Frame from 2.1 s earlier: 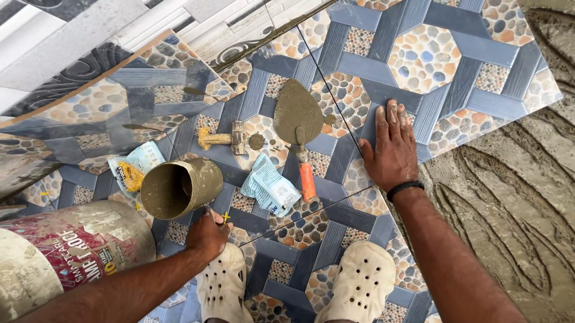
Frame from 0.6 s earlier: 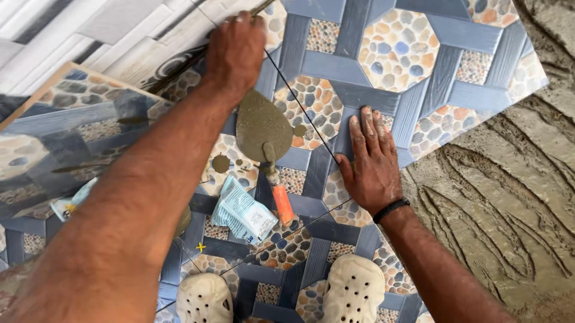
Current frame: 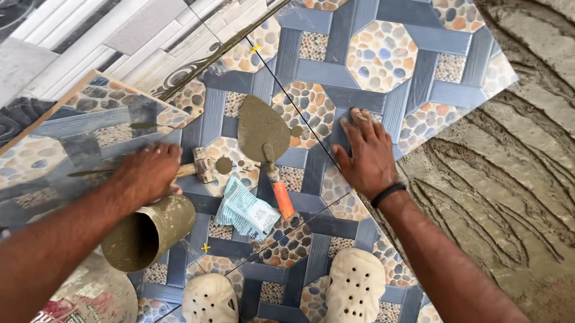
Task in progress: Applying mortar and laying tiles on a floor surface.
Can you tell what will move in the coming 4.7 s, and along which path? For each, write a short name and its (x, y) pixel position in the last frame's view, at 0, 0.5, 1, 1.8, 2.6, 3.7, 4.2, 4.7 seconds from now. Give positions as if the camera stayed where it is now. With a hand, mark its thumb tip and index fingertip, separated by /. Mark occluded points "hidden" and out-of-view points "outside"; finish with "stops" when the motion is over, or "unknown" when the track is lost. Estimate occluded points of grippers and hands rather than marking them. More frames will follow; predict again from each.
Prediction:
small wooden-handled hammer: (190, 168) (276, 154) outside (342, 6) outside (400, 103) (378, 132) (389, 139)
left hand: (182, 191)/(174, 150) (270, 172)/(269, 166) (333, 104)/(305, 43) (335, 110)/(301, 39) (330, 115)/(300, 40) (335, 113)/(303, 39) (334, 109)/(304, 35) (330, 109)/(304, 36)
right hand: (337, 148)/(347, 118) (328, 137)/(323, 120) outside (338, 6)/outside outside (403, 94)/(406, 82) (381, 113)/(384, 104) (393, 125)/(393, 118)

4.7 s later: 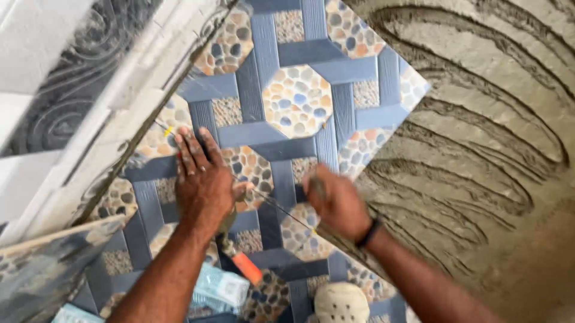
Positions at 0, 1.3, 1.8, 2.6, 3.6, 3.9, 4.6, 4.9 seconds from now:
small wooden-handled hammer: (317, 188) (344, 7) outside (178, 73) outside (401, 43) (358, 130) (341, 155)
right hand: (310, 189)/(306, 184) outside outside (179, 81)/(174, 75) outside (413, 17)/(408, 19) (365, 114)/(367, 113) (341, 148)/(342, 147)

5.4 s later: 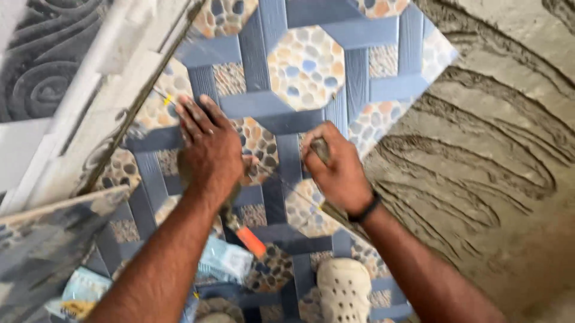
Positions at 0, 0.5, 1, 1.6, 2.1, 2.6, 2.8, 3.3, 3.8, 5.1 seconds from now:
small wooden-handled hammer: (318, 149) (287, 97) outside (195, 30) (301, 52) (320, 110) (314, 119) (330, 64) (317, 27) (323, 48)
left hand: (258, 158)/(200, 98) (257, 154)/(201, 96) (257, 161)/(200, 102) (258, 158)/(201, 100) (257, 160)/(202, 99) (272, 169)/(203, 99) (273, 169)/(202, 100) (267, 166)/(203, 99) (255, 164)/(195, 103) (251, 159)/(190, 100)
right hand: (309, 160)/(308, 157) (282, 92)/(281, 87) outside (185, 33)/(185, 19) (292, 32)/(295, 27) (308, 107)/(313, 104) (308, 128)/(309, 124) (316, 65)/(320, 61) (308, 28)/(305, 20) (315, 35)/(317, 26)

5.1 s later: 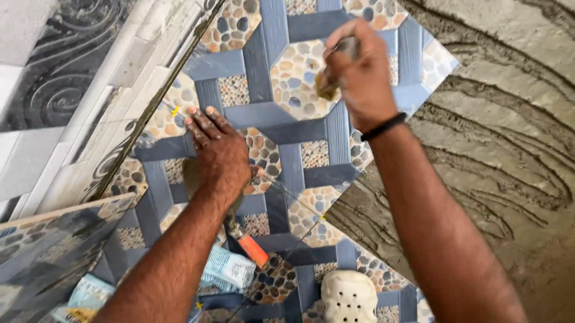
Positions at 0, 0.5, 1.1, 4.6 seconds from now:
small wooden-handled hammer: (336, 65) (335, 73) (296, 120) hidden
blue pebble-pattern floor tile: (49, 256) (49, 256) (49, 256) (376, 229)
left hand: (261, 169)/(205, 111) (264, 170)/(211, 106) (112, 253)/(65, 209) unknown
right hand: (328, 52)/(331, 45) (323, 67)/(325, 61) (285, 129)/(288, 119) outside

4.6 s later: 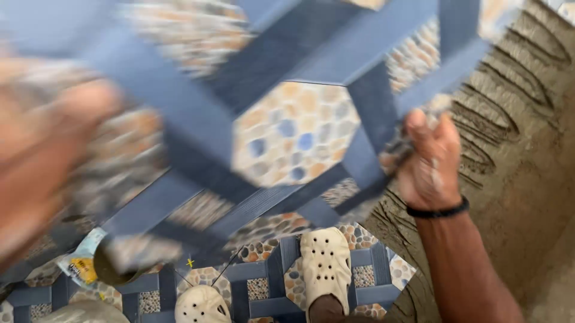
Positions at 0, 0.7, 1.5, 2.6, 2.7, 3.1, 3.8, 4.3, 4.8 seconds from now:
small wooden-handled hammer: hidden (275, 78) (275, 78) (275, 78) (275, 78) (288, 66) (366, 98) (392, 109) (354, 116)
blue pebble-pattern floor tile: (287, 130) (394, 141) (391, 148) (376, 143) (377, 144) (379, 149) (394, 117) stops
left hand: (154, 74)/(148, 77) (356, 84)/(346, 82) (356, 97)/(341, 86) (304, 131)/(334, 90) (302, 129)/(335, 89) (300, 98)/(300, 64) (360, 111)/(356, 116) (316, 135)/(322, 82) (314, 136)/(320, 83)
right hand: (419, 115)/(416, 120) (447, 166)/(450, 177) (447, 166)/(452, 180) (425, 166)/(440, 185) (423, 167)/(436, 187) (404, 153)/(419, 178) (356, 106)/(366, 87) (399, 106)/(402, 103) (346, 123)/(347, 120)

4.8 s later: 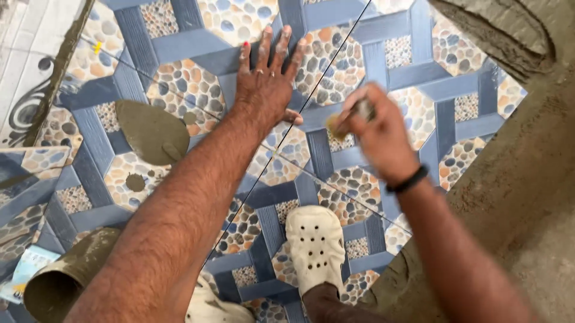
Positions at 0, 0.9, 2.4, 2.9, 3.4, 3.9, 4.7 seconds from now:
small wooden-handled hammer: (350, 117) (324, 127) (381, 40) (341, 106) (326, 120) (319, 133) (372, 82)
left hand: (302, 124)/(302, 41) (300, 120)/(300, 38) (308, 120)/(316, 47) (307, 120)/(299, 35) stops
right hand: (342, 112)/(343, 110) (308, 136)/(310, 134) (380, 23)/(382, 20) (338, 88)/(340, 89) (318, 118)/(320, 113) (317, 127)/(318, 121) (357, 73)/(361, 69)

